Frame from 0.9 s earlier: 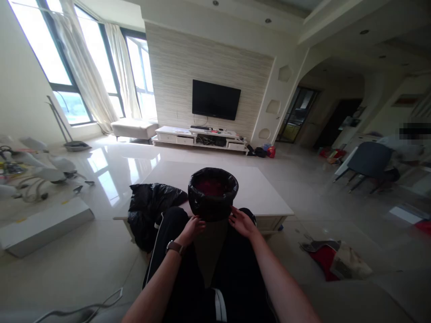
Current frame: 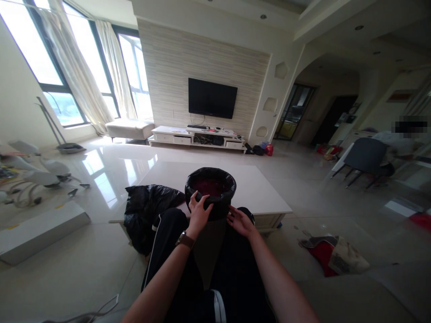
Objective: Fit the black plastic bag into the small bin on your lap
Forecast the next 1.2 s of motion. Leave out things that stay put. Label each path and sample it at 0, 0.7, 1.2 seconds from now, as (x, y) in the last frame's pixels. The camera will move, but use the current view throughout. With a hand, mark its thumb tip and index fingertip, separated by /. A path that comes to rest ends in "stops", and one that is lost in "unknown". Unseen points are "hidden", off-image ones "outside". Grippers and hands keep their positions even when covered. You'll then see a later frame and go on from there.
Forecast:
left hand: (212, 203)/(211, 196) (193, 201)/(192, 201) (189, 205)/(189, 206)

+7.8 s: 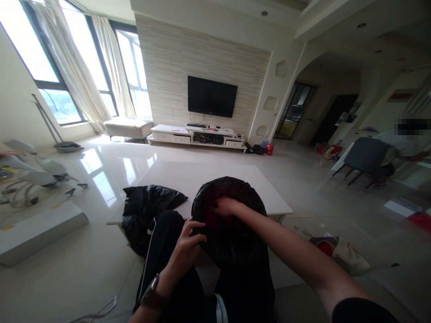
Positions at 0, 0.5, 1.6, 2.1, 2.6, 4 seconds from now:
small pink-red bin: (224, 219) (206, 200) (207, 203) (219, 210) (218, 208) hidden
black plastic bin bag: (230, 226) (207, 202) (219, 214) (227, 225) (228, 230) (224, 203)
left hand: (195, 240)/(205, 243) (196, 234)/(202, 232) (161, 221)/(161, 217) (158, 209)/(164, 204) (164, 208)/(167, 211) (167, 212)/(156, 196)
right hand: (217, 205)/(218, 207) (214, 239)/(214, 234) (265, 216)/(255, 217) (273, 216)/(264, 215) (277, 219)/(268, 218) (270, 205)/(262, 207)

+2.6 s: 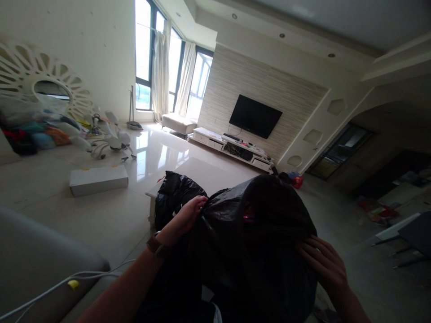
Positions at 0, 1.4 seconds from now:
black plastic bin bag: (256, 242) (258, 216)
left hand: (209, 198)/(208, 202) (211, 203)/(205, 187)
right hand: (307, 256)/(297, 250) (303, 238)/(293, 237)

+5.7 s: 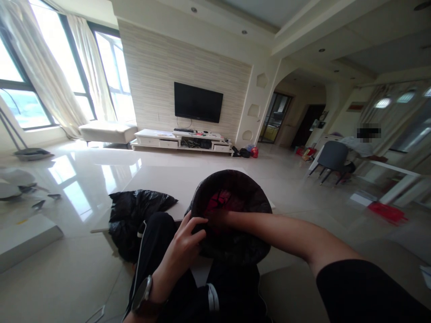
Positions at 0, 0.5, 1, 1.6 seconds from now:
small pink-red bin: (228, 215) (223, 214) (222, 212) (201, 188)
black plastic bin bag: (232, 220) (228, 219) (226, 216) (202, 196)
left hand: (191, 238)/(203, 244) (190, 238)/(203, 242) (188, 235)/(199, 238) (197, 196)/(192, 193)

